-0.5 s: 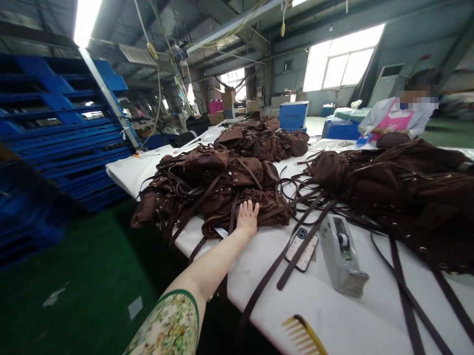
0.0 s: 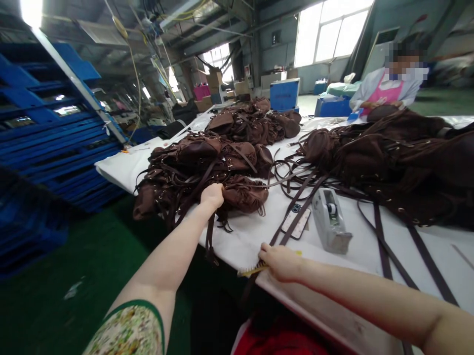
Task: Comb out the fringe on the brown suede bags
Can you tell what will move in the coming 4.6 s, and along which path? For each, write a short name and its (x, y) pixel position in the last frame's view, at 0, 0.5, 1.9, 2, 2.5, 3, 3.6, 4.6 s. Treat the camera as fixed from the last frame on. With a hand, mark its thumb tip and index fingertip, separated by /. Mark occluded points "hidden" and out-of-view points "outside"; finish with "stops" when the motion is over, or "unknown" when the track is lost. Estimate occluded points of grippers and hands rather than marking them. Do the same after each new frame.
yellow wide-tooth comb: (267, 264) hidden outside outside (242, 307) (234, 314) (232, 322) (228, 293)
brown suede fringed bag: (238, 196) (210, 229) outside outside outside outside outside outside
left hand: (220, 194)/(223, 192) (173, 236)/(183, 229) outside outside outside/(235, 338) (205, 338)/(212, 333) (217, 317)/(227, 331) outside

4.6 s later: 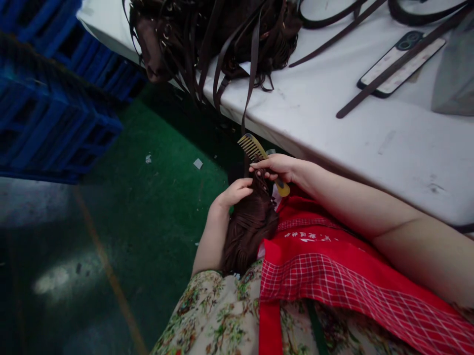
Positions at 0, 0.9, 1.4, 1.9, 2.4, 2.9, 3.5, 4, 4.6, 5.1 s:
yellow wide-tooth comb: (260, 158) (263, 173) (286, 172) (256, 195) (262, 185) (269, 185) (269, 195) (267, 196) hidden hidden
brown suede fringed bag: (250, 225) (246, 232) (254, 230) (247, 229) (246, 227) (252, 233) (255, 236) (253, 250) (273, 227) (286, 212)
left hand: (258, 194)/(260, 192) (255, 195)/(255, 196) (254, 186)/(256, 190) (245, 170)/(253, 183) (242, 179)/(260, 184) (270, 191)/(268, 208) (276, 200)/(276, 204) (277, 203)/(279, 215) unknown
right hand: (249, 168)/(250, 170) (264, 191)/(262, 193) (282, 188)/(287, 187) (263, 196)/(263, 191) (265, 188)/(270, 185) (273, 187)/(276, 188) (277, 199)/(279, 200) (278, 201)/(280, 201) unknown

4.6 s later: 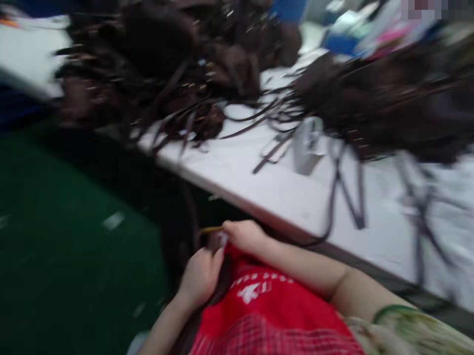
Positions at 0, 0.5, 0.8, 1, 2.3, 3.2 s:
yellow wide-tooth comb: hidden hidden hidden hidden (228, 216) (217, 223)
brown suede fringed bag: (208, 283) (222, 259) (228, 248) (193, 306) (188, 291) (184, 300)

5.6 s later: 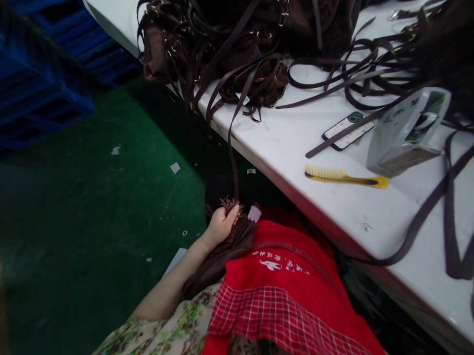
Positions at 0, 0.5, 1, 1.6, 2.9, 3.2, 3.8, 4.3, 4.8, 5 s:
yellow wide-tooth comb: (345, 177) (345, 177) (345, 177) (345, 177) (338, 184) (284, 212) (250, 223) (262, 208) (279, 203) (272, 208)
brown suede fringed bag: (224, 252) (240, 220) (231, 236) (219, 245) (228, 244) (231, 249) (230, 248) (230, 254) (227, 254) (223, 253)
left hand: (239, 206)/(236, 223) (240, 202)/(237, 217) (230, 189)/(237, 206) (218, 187)/(225, 199) (261, 214)/(265, 228) (269, 226)/(270, 239) (265, 226)/(264, 240) (272, 229)/(262, 246) (270, 226)/(259, 245) (266, 228)/(255, 240)

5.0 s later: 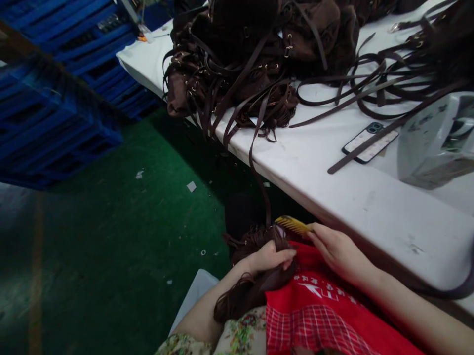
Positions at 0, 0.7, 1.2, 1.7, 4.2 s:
yellow wide-tooth comb: (298, 227) (291, 238) (297, 222) (287, 242) hidden
brown suede fringed bag: (256, 282) (258, 287) (254, 282) (254, 283) (160, 231)
left hand: (298, 253)/(287, 266) (303, 264)/(284, 264) (298, 257)/(286, 261) (297, 263)/(288, 259) (61, 192)/(83, 206)
right hand: (306, 236)/(304, 240) (300, 244)/(298, 247) (307, 227)/(308, 235) (299, 250)/(291, 248) unknown

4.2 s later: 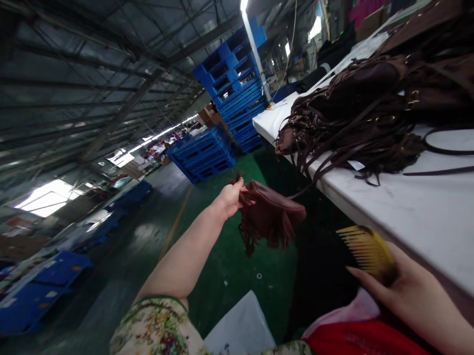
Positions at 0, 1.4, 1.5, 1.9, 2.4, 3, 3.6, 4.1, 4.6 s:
yellow wide-tooth comb: hidden (390, 271) (394, 275) (411, 282) (434, 277) (374, 273) (377, 267) (395, 280) (383, 258)
brown suede fringed bag: (268, 215) (327, 280) (333, 288) (336, 289) (346, 293) (331, 287) (330, 291) (336, 290) (339, 306)
left hand: (243, 181)/(248, 188) (365, 265)/(363, 270) (379, 274)/(377, 286) (395, 304)/(401, 317) (370, 250)/(366, 269) (378, 253)/(370, 253) (390, 258)/(368, 233) (364, 259)/(380, 266) (384, 293)/(377, 308)

